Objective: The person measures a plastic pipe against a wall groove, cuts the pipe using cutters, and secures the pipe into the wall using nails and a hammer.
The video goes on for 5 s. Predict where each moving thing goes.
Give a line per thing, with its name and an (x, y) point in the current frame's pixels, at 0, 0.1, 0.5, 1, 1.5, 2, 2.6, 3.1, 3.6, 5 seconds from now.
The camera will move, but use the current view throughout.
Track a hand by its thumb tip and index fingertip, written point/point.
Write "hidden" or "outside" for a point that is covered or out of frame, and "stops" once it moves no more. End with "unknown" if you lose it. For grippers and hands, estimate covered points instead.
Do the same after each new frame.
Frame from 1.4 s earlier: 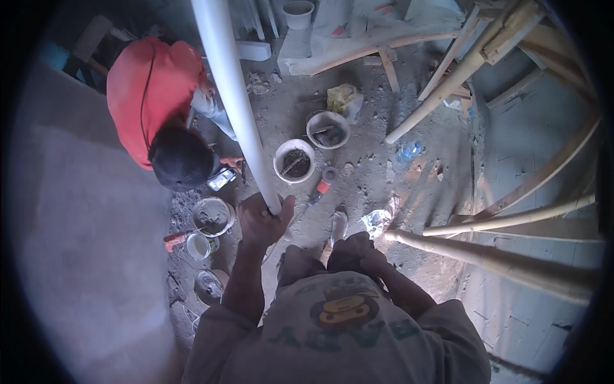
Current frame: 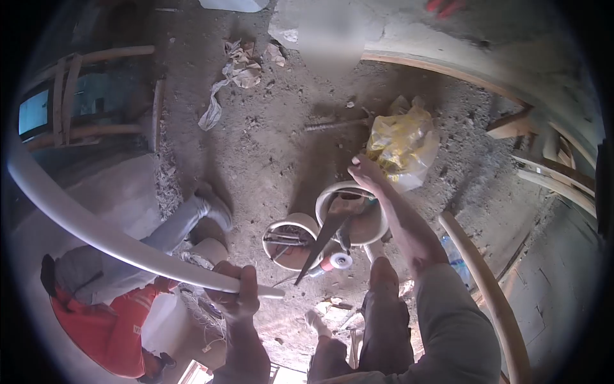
long white plastic pipe: (104, 239) (114, 197) (135, 153) (81, 206) hidden hidden outside outside outside outside
claw hammer: (343, 123) (343, 123) (339, 139) (308, 179) hidden hidden outside outside outside outside
left hand: (247, 267)/(245, 285) (244, 250)/(240, 264) (245, 253)/(239, 262) (196, 327)/(196, 342) outside outside outside outside outside outside
right hand: (352, 170)/(355, 160) (341, 148)/(347, 137) (342, 124)/(347, 126) (312, 188)/(314, 173) unknown

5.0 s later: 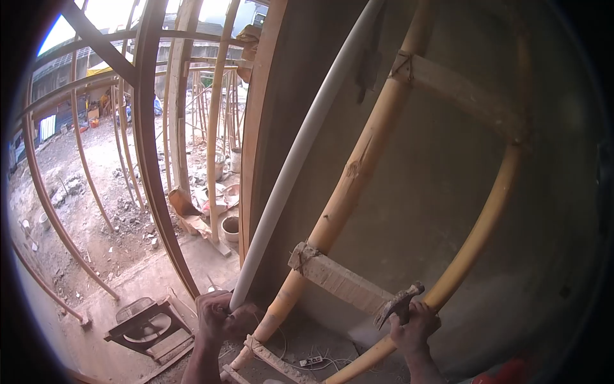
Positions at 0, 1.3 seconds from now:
long white plastic pipe: (302, 144) (332, 49)
claw hammer: (403, 306) (494, 108)
left hand: (257, 304)/(245, 307) (298, 110)/(283, 132)
right hand: (391, 316)/(404, 306) (469, 81)/(481, 97)

